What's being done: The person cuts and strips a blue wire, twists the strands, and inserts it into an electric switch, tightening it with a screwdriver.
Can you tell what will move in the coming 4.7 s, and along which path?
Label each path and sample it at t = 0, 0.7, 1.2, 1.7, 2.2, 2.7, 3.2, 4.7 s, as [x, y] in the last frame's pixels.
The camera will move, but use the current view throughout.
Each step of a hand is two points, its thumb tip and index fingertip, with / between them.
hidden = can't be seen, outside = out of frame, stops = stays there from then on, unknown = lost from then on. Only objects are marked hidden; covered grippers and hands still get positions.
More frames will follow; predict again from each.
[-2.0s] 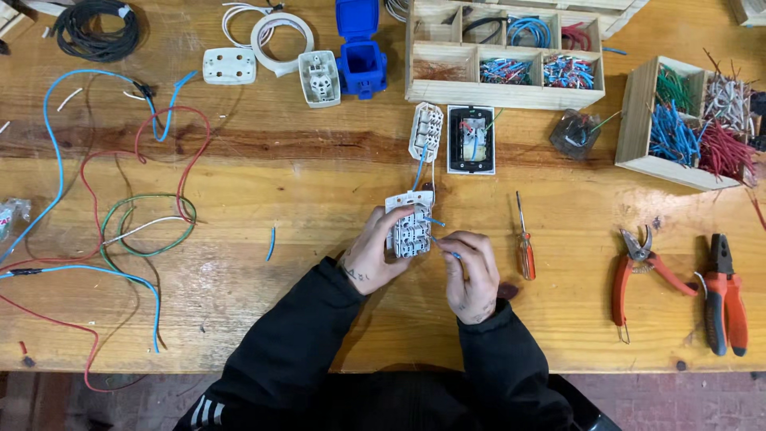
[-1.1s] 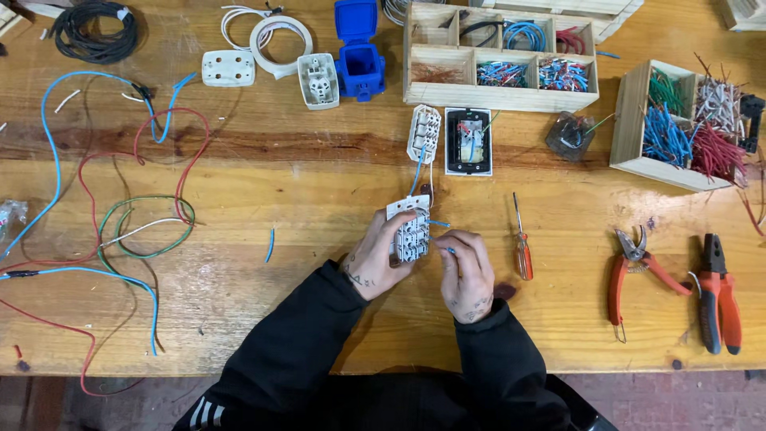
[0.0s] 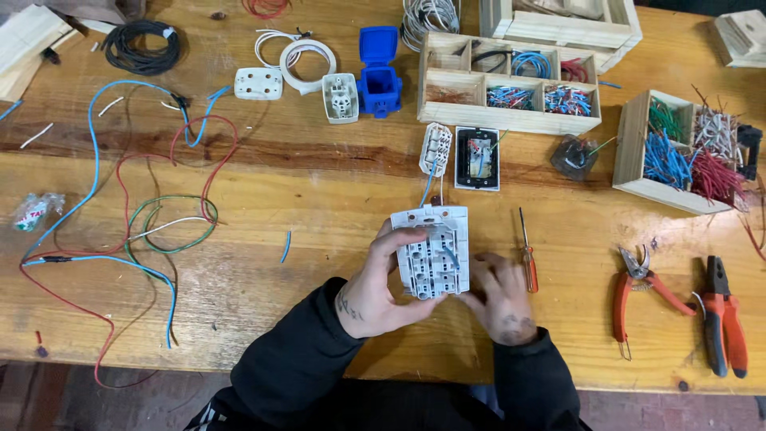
white electric switch plate: [432, 251] [432, 269] [431, 264] [435, 262] [435, 265] [434, 264] [427, 261] [422, 253]
short blue wire: [475, 269] [464, 281] [464, 281] [464, 281] [464, 281] [464, 281] [464, 281] [501, 294]
orange-handled screwdriver: [528, 253] [578, 321] [531, 309] [523, 272] [520, 277] [518, 272] [551, 249] [518, 244]
left hand: [440, 295]/[418, 234] [414, 312]/[415, 224] [422, 307]/[426, 234] [430, 300]/[438, 238] [432, 303]/[436, 232] [429, 303]/[435, 230] [429, 296]/[430, 240] [433, 291]/[422, 233]
right hand: [463, 288]/[471, 262] [637, 336]/[613, 317] [563, 326]/[563, 305] [558, 277]/[564, 264] [593, 280]/[564, 274] [558, 280]/[565, 273] [565, 279]/[570, 284] [494, 300]/[478, 283]

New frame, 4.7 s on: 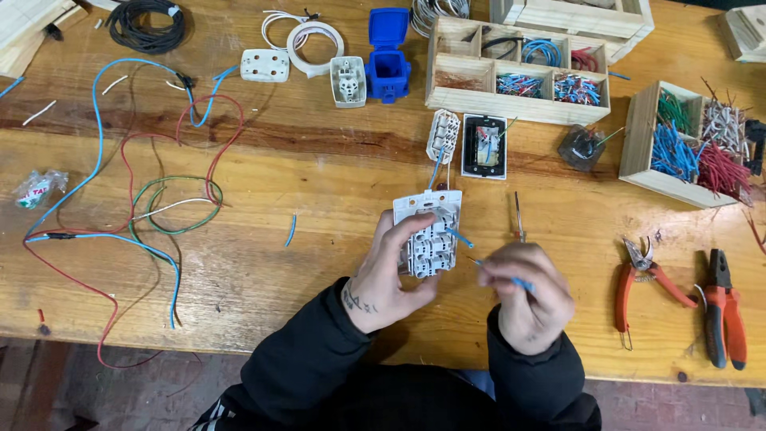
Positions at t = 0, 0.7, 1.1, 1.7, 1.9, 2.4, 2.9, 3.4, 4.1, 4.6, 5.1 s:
white electric switch plate: [429, 235] [433, 238] [414, 229] [410, 232] [410, 232] [410, 232] [410, 232] [410, 232] [395, 235] [407, 237] [418, 247]
short blue wire: [507, 277] [496, 267] [505, 259] [497, 268] [502, 275] [490, 298] [491, 286] [500, 281] [520, 260] [489, 255] [482, 285]
left hand: [436, 275]/[428, 217] [436, 277]/[438, 214] [418, 253]/[412, 202] [449, 277]/[438, 232] [473, 273]/[464, 268] [470, 302]/[458, 307] [466, 299]/[455, 304] [464, 295]/[455, 298] [389, 232]/[357, 223] [425, 248]/[392, 234] [428, 279]/[413, 226]
right hand: [500, 283]/[483, 267] [493, 267]/[478, 258] [507, 262]/[490, 257] [500, 274]/[485, 266] [504, 279]/[489, 270] [504, 309]/[493, 306] [498, 290]/[488, 278] [493, 288]/[492, 281] [517, 262]/[509, 259] [491, 260]/[481, 248] [474, 282]/[474, 272]

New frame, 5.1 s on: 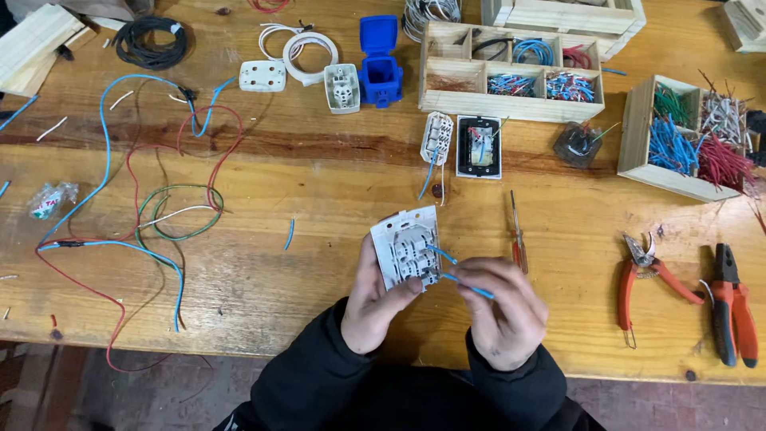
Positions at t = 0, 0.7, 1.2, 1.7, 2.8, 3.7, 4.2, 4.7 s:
white electric switch plate: [408, 250] [410, 252] [413, 249] [414, 250] [416, 257] [424, 252] [426, 257] [421, 253]
short blue wire: [468, 286] [461, 284] [459, 276] [457, 280] [391, 265] [417, 251] [421, 258] [418, 250]
orange-handled screwdriver: [517, 235] [517, 235] [517, 235] [517, 235] [521, 238] [508, 283] [509, 282] [500, 275]
left hand: [419, 282]/[404, 230] [425, 287]/[403, 226] [428, 281]/[410, 228] [431, 279]/[412, 231] [411, 261]/[420, 228] [413, 253]/[427, 216] [419, 261]/[432, 223] [415, 248]/[420, 214]
right hand: [461, 284]/[462, 274] [455, 284]/[458, 273] [449, 271]/[451, 263] [448, 269]/[452, 263] [490, 265]/[519, 245] [545, 303]/[537, 277] [551, 287]/[516, 270] [487, 286]/[494, 269]

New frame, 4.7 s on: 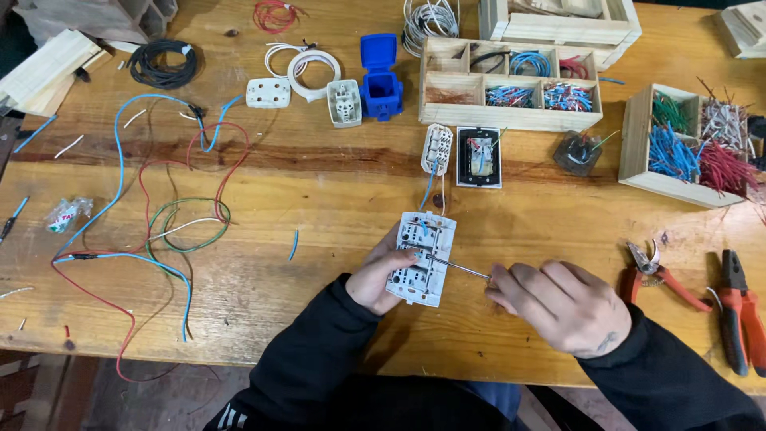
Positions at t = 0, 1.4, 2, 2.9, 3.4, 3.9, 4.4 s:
white electric switch plate: [423, 259] [412, 262] [411, 267] [417, 273] [404, 267] [411, 269] [417, 273]
short blue wire: [419, 256] [413, 261] [415, 269] [421, 277] [402, 269] [406, 267] [416, 273]
orange-handled screwdriver: [497, 279] [496, 284] [484, 294] [483, 292] [511, 290] [488, 297] [488, 301]
left hand: [416, 254]/[421, 221] [413, 259]/[421, 231] [415, 267]/[419, 237] [418, 271]/[426, 245] [401, 271]/[410, 239] [406, 267]/[420, 234] [415, 268]/[427, 237]
right hand: [486, 290]/[492, 273] [483, 290]/[476, 274] [479, 298]/[464, 294] [481, 294]/[453, 281] [510, 313]/[505, 294] [483, 312]/[471, 287] [505, 305]/[466, 287]

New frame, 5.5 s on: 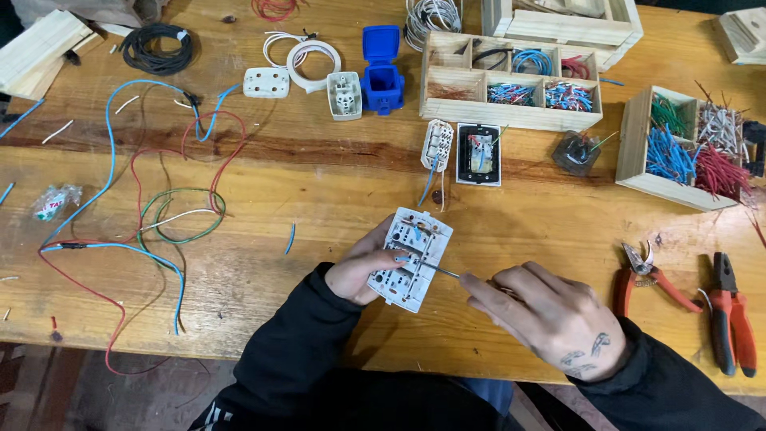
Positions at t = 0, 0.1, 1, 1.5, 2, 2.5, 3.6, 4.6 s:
short blue wire: [403, 259] [405, 259] [396, 251] [404, 258] [412, 261] [404, 274] [410, 267] [411, 266]
orange-handled screwdriver: [486, 286] [485, 286] [487, 288] [484, 285] [483, 290] [474, 312] [473, 292] [482, 298]
right hand: [482, 296]/[465, 274] [488, 296]/[462, 275] [488, 301]/[464, 291] [500, 288]/[462, 274] [499, 292]/[463, 278] [471, 297]/[433, 304] [469, 300]/[453, 275] [503, 306]/[462, 285]

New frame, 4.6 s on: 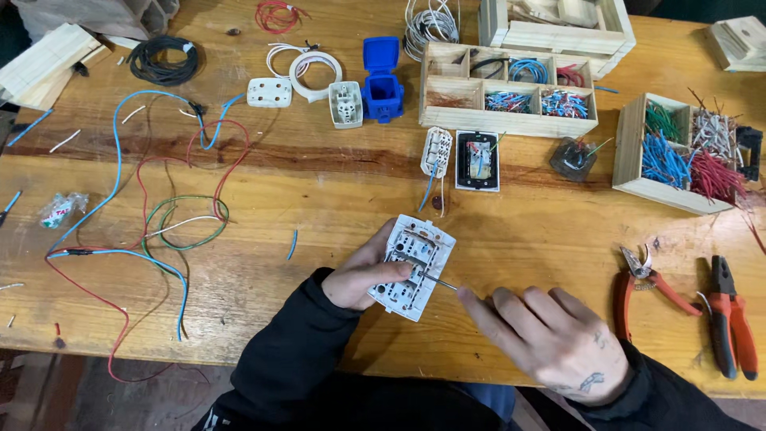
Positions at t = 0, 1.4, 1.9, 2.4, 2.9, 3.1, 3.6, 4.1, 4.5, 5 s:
white electric switch plate: [412, 267] [413, 263] [416, 266] [429, 272] [431, 265] [429, 265] [422, 269] [418, 257] [412, 242] [422, 241]
short blue wire: [413, 271] [413, 264] [419, 270] [434, 284] [431, 271] [431, 272] [428, 282] [424, 269] [415, 237] [435, 237]
orange-handled screwdriver: [483, 302] [486, 302] [486, 303] [496, 315] [508, 309] [502, 305] [492, 308] [500, 328] [509, 306] [528, 293]
left hand: [409, 268]/[420, 231] [410, 261]/[423, 226] [416, 268]/[429, 232] [428, 284]/[440, 247] [426, 272]/[444, 233] [427, 272]/[442, 233] [422, 273]/[433, 237] [423, 275]/[427, 234] [407, 238]/[415, 213] [420, 244]/[413, 217]
right hand: [504, 309]/[463, 289] [517, 311]/[470, 291] [511, 312]/[473, 292] [499, 309]/[466, 302] [504, 329]/[490, 295] [498, 318]/[483, 294] [484, 319]/[471, 286] [503, 312]/[470, 312] [515, 316]/[503, 296] [527, 315]/[529, 284]

